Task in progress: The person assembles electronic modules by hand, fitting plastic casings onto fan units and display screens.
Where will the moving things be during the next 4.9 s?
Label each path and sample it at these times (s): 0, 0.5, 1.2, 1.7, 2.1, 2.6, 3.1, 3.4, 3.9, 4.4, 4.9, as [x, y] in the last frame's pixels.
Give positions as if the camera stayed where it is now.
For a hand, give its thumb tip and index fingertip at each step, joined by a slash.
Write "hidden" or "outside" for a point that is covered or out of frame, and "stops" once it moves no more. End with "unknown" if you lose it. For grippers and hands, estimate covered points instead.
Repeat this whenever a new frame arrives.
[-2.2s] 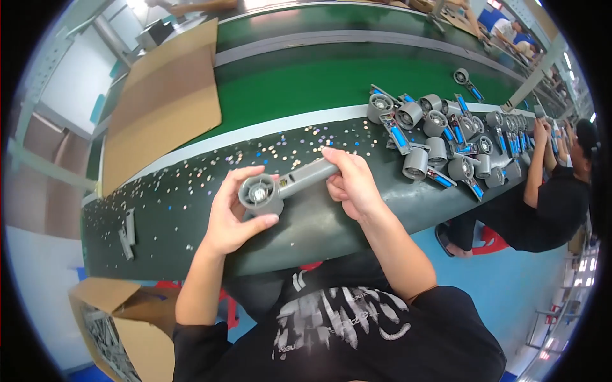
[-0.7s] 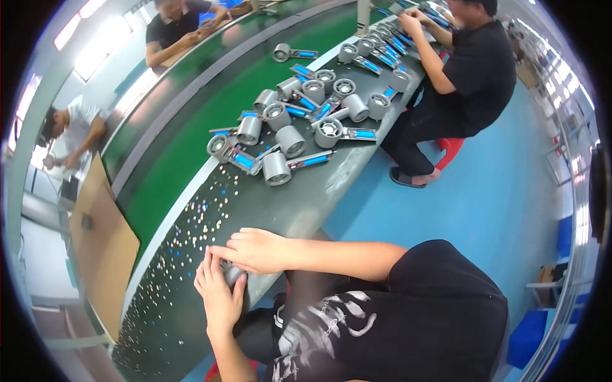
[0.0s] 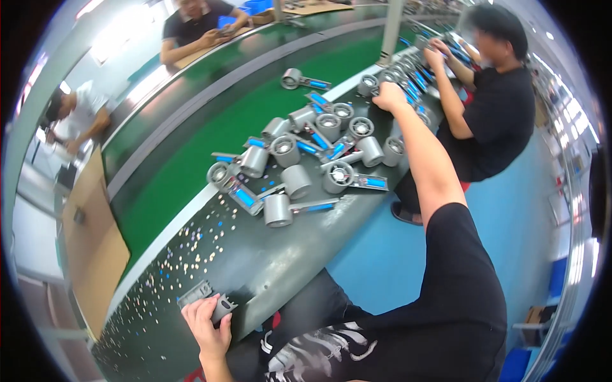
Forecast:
grey fan unit with blue battery: [375, 89] [237, 310] [227, 318] [237, 310] [241, 310] [241, 310] [236, 314] [230, 321] [229, 327] [236, 319] [239, 315]
grey plastic handle cover: [221, 308] [217, 339] [284, 339] [254, 268] [255, 267] [241, 273] [262, 286] [261, 308] [257, 318] [261, 308] [266, 319]
left hand: [228, 311]/[215, 297] [213, 348]/[202, 336] [277, 353]/[262, 338] [246, 328]/[226, 309] [242, 320]/[241, 307] [239, 325]/[245, 308] [239, 325]/[241, 308] [237, 331]/[208, 305] [240, 329]/[214, 311] [238, 331]/[221, 318] [235, 329]/[225, 320]
right hand: [381, 96]/[387, 92] [264, 296]/[244, 287] [282, 338]/[258, 331] [283, 268]/[263, 252] [281, 269]/[262, 254] [272, 249]/[252, 240] [265, 301]/[244, 282] [252, 317]/[230, 304] [246, 321]/[227, 309] [243, 307]/[232, 300] [251, 316]/[251, 322]

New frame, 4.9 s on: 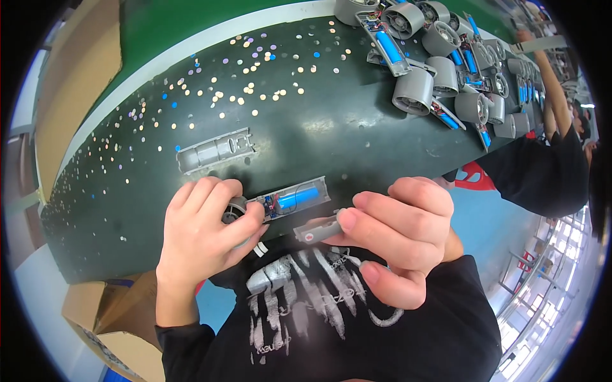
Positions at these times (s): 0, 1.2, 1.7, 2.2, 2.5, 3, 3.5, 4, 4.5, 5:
grey fan unit with blue battery: [271, 205] [248, 216] [245, 217] [245, 217] [246, 217] [242, 215] [243, 217] [242, 218] [237, 238] [238, 280]
grey plastic handle cover: [322, 228] [276, 205] [272, 207] [265, 207] [262, 207] [264, 211] [265, 214] [263, 209] [254, 225] [279, 264]
left hand: [255, 224]/[252, 211] [256, 212]/[244, 197] [256, 212]/[242, 198] [257, 212]/[242, 199] [259, 216]/[246, 200] [231, 202]/[232, 186] [229, 199]/[231, 188] [232, 197]/[232, 186] [261, 238]/[249, 196] [271, 264]/[243, 250]
right hand: [351, 239]/[369, 259] [281, 217]/[297, 201] [280, 221]/[294, 203] [279, 217]/[289, 202] [279, 217]/[277, 201] [280, 216]/[272, 200] [284, 216]/[282, 203] [279, 217]/[272, 201] [280, 223]/[280, 217] [300, 316]/[286, 323]

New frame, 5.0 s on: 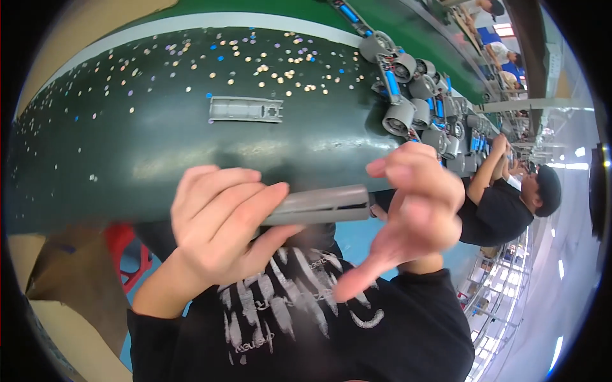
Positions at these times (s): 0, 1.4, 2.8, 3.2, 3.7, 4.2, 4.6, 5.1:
grey fan unit with blue battery: [287, 208] [245, 154] [126, 63] outside outside outside outside hidden
grey plastic handle cover: [320, 202] [285, 151] [147, 98] outside outside outside outside hidden
grey plastic handle cover: [246, 110] [246, 110] [246, 110] [246, 110] [313, 134] [359, 119] [314, 115] [313, 116]
grey fan unit with blue battery: [346, 11] [346, 11] [346, 11] [346, 11] outside [267, 100] [232, 145] [217, 159]
left hand: [289, 218]/[281, 189] [197, 177]/[198, 113] [155, 98]/[149, 93] outside outside [240, 124]/[228, 100] [227, 168]/[237, 114] [226, 172]/[235, 118]
right hand: [317, 271]/[381, 209] [308, 124]/[280, 136] [215, 142]/[248, 37] [262, 141]/[260, 95] [303, 153]/[309, 123] [343, 127]/[343, 115] [288, 132]/[300, 102] [287, 133]/[303, 104]

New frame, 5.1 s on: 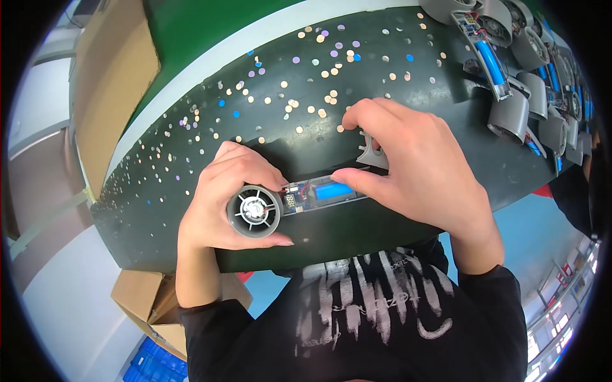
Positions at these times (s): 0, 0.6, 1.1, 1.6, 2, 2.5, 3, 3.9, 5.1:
grey plastic handle cover: [373, 153] [371, 151] [380, 177] [393, 257] [390, 238] [394, 208] [385, 186] [372, 213] [313, 214]
grey fan unit with blue battery: [289, 200] [289, 200] [307, 210] [320, 201] [315, 196] [314, 194] [315, 191] [319, 192] [298, 220]
left hand: [289, 237]/[277, 189] [286, 237]/[277, 194] [283, 233]/[287, 214] [289, 222]/[309, 205] [288, 220]/[311, 205] [293, 226]/[313, 209] [293, 219]/[316, 212] [297, 220]/[287, 205] [274, 213]/[265, 190]
right hand: [349, 174]/[358, 131] [350, 172]/[358, 131] [365, 182]/[351, 162] [374, 209]/[363, 211] [358, 216]/[363, 210] [374, 193]/[379, 192] [376, 191]/[371, 161] [382, 213]/[367, 194] [321, 224]/[307, 200]

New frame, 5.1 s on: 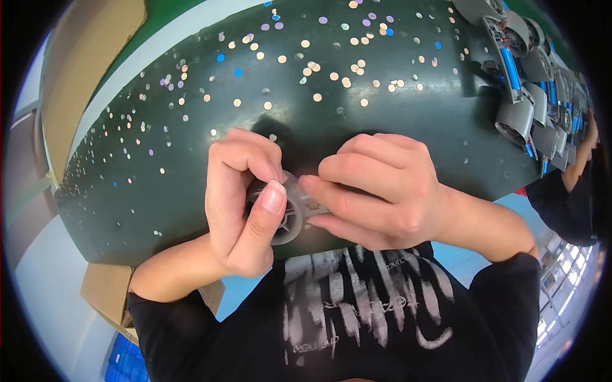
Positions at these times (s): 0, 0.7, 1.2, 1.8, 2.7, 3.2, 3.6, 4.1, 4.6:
grey plastic handle cover: [314, 202] [311, 199] [355, 207] [258, 139] [168, 24] hidden hidden hidden hidden
grey fan unit with blue battery: [291, 208] [298, 187] [310, 200] [226, 91] [159, 1] hidden hidden hidden hidden
left hand: [279, 197]/[268, 167] [327, 235]/[329, 205] [345, 294]/[329, 268] [287, 229]/[258, 165] [147, 27]/[163, 23] [175, 257]/[152, 219] [148, 331]/[124, 329] [156, 325]/[127, 326] [155, 329]/[137, 326]
right hand: [325, 213]/[316, 183] [323, 249]/[331, 245] [356, 323]/[383, 309] [386, 178]/[336, 142] [383, 178]/[409, 131] [391, 153]/[393, 131] [200, 325]/[175, 331] [156, 317]/[124, 305] [166, 331]/[142, 307]

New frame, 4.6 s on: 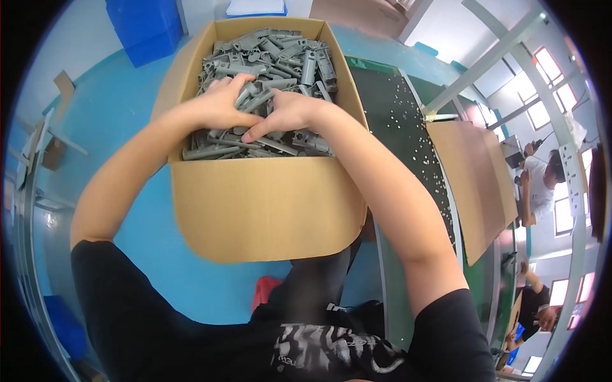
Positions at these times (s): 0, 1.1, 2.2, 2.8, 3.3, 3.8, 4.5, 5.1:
bunch of grey plastic handle covers: [254, 99] [252, 101] [459, 144] [427, 204] [455, 257] stops
grey plastic handle cover: hidden hidden hidden [448, 209] [402, 372] outside outside [410, 352]
grey fan unit with blue battery: hidden hidden hidden hidden outside outside outside [408, 337]
left hand: [257, 124]/[251, 77] [255, 122]/[254, 78] [485, 134]/[484, 95] [427, 185]/[433, 154] [448, 338]/[452, 331] outside outside [395, 330]/[413, 329]
right hand: [248, 141]/[268, 104] [247, 144]/[259, 104] [463, 131]/[472, 113] [448, 218]/[456, 211] [399, 367]/[414, 367] outside outside [401, 355]/[419, 347]

